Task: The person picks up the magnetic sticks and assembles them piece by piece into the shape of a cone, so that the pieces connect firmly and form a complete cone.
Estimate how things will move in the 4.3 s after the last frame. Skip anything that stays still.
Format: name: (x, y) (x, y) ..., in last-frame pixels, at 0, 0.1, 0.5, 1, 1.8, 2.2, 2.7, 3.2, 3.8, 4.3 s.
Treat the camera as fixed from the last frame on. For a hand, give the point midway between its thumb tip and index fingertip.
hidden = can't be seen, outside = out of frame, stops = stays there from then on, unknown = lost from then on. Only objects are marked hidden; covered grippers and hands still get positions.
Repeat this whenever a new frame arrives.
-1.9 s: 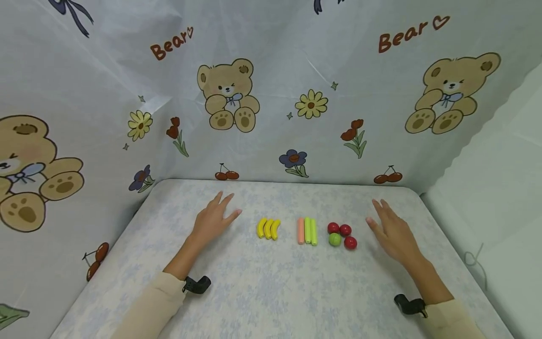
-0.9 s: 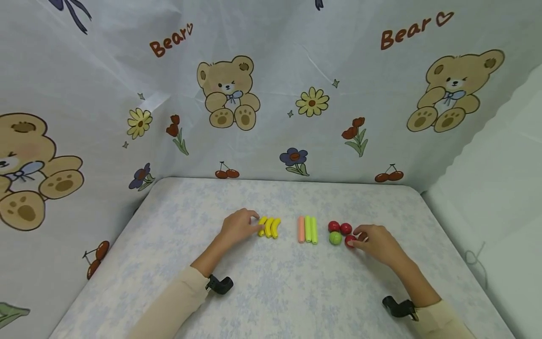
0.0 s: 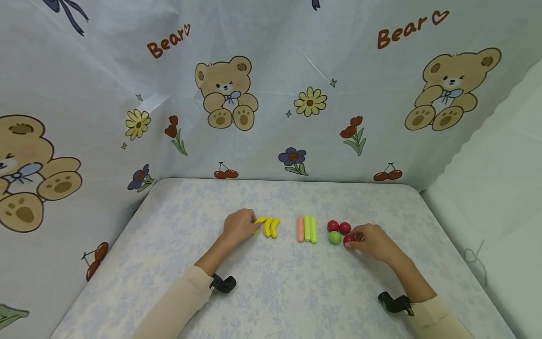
yellow curved magnetic stick: (257, 223) (258, 223) (252, 226) (255, 237) (267, 252) (270, 254) (270, 262) (269, 268) stops
red magnetic ball: (349, 240) (350, 241) (353, 243) (342, 245) (302, 246) (290, 247) (286, 251) (284, 256) stops
left hand: (261, 226) (261, 226) (256, 228) (261, 239) (274, 254) (277, 256) (280, 258) (279, 264) stops
right hand: (352, 244) (353, 245) (357, 247) (344, 249) (306, 250) (295, 250) (291, 253) (288, 258) (287, 257) (286, 236)

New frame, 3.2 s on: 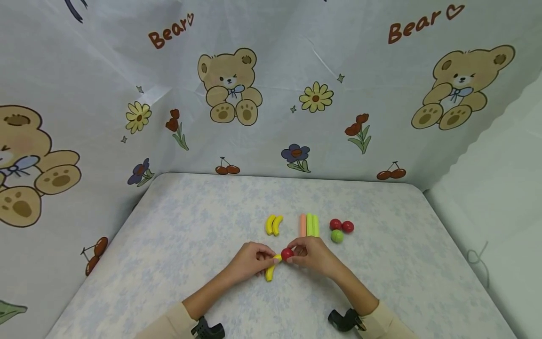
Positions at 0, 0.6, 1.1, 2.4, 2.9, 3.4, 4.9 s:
yellow curved magnetic stick: (276, 224) (276, 224) (276, 224) (277, 230) (280, 225) (293, 233) (298, 253)
right hand: (291, 257) (290, 256) (290, 234) (280, 233) (284, 228) (296, 237) (300, 260)

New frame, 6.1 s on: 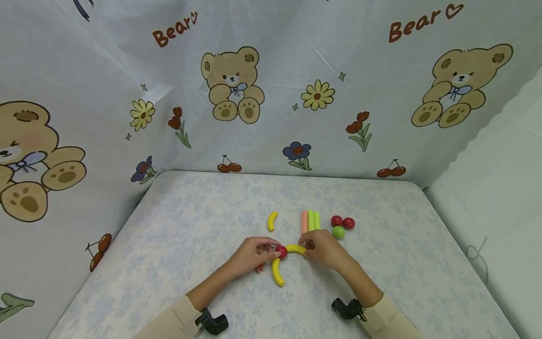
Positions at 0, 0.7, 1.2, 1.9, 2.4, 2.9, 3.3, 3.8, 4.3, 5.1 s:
red magnetic ball: (349, 223) (349, 223) (349, 223) (349, 223) (347, 224) (350, 226) (351, 222) (338, 224) (319, 239) (309, 246)
right hand: (305, 253) (309, 242) (333, 228) (355, 220) (352, 225) (352, 226) (355, 222) (341, 226) (321, 241) (311, 248)

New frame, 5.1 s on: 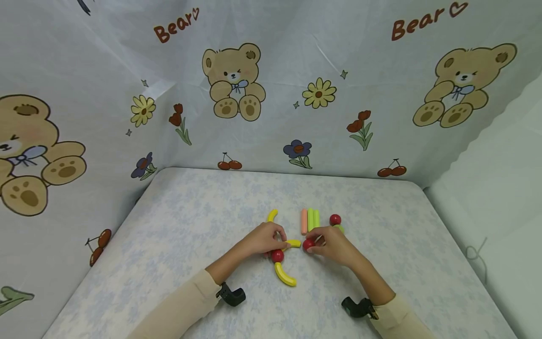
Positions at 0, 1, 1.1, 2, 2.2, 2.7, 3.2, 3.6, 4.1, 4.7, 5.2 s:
yellow curved magnetic stick: (283, 277) (284, 287) (284, 288) (285, 290) (285, 289) (284, 289) (284, 290) (285, 290) (284, 289) (284, 286) (284, 284)
yellow curved magnetic stick: (289, 244) (280, 250) stops
yellow curved magnetic stick: (271, 218) (271, 218) (271, 218) (271, 218) (271, 218) (270, 219) (271, 222) (272, 220) (279, 218) (291, 226) (304, 237)
red magnetic ball: (277, 255) (273, 268) (272, 270) (273, 272) (272, 272) (272, 272) (272, 272) (272, 272) (272, 272) stops
red magnetic ball: (309, 245) (297, 247) (295, 247) (295, 248) (295, 248) (294, 249) (294, 249) (294, 249) (295, 249) (292, 245) (291, 244)
right hand: (311, 246) (300, 249) (299, 249) (286, 222) (281, 222) (276, 225) (273, 226) (272, 223) (280, 222) (293, 230) (305, 241)

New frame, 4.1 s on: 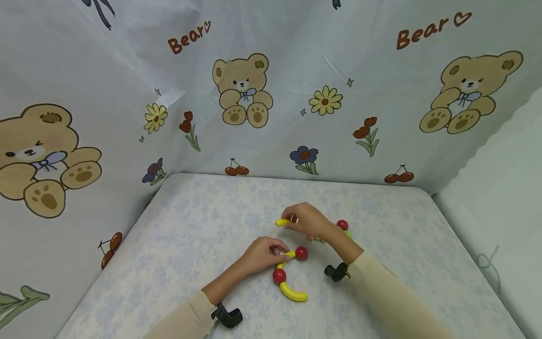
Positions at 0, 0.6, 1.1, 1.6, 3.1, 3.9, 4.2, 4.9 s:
yellow curved magnetic stick: (291, 294) (292, 290) (291, 289) (292, 287) (292, 287) (294, 288) (298, 289) (310, 294)
yellow curved magnetic stick: (286, 257) (284, 254) (284, 254) (282, 252) (283, 252) (282, 253) (282, 256) (282, 270)
yellow curved magnetic stick: (286, 222) (298, 230) (311, 241) (317, 248) (314, 253) stops
red magnetic ball: (279, 276) (279, 273) (279, 272) (279, 271) (279, 271) (280, 271) (282, 275) (291, 288)
right hand: (287, 226) (300, 235) (312, 245) (318, 252) (317, 258) stops

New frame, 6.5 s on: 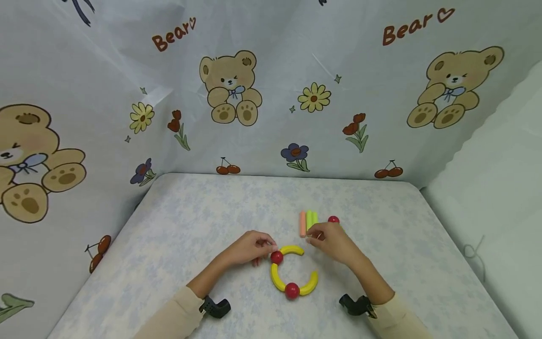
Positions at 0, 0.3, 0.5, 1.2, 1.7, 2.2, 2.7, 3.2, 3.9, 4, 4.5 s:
yellow curved magnetic stick: (292, 250) (292, 250) (292, 250) (292, 247) (288, 246) (284, 246) stops
red magnetic ball: (334, 220) (334, 220) (334, 220) (331, 222) (334, 217) (322, 232) (305, 247) (299, 249) stops
left hand: (280, 251) (284, 244) (289, 242) (299, 251) (295, 249) (290, 248) (288, 248) stops
right hand: (312, 240) (330, 222) (337, 218) (332, 222) (336, 218) (324, 234) (306, 248) (300, 251) (314, 254) (315, 261) (315, 275)

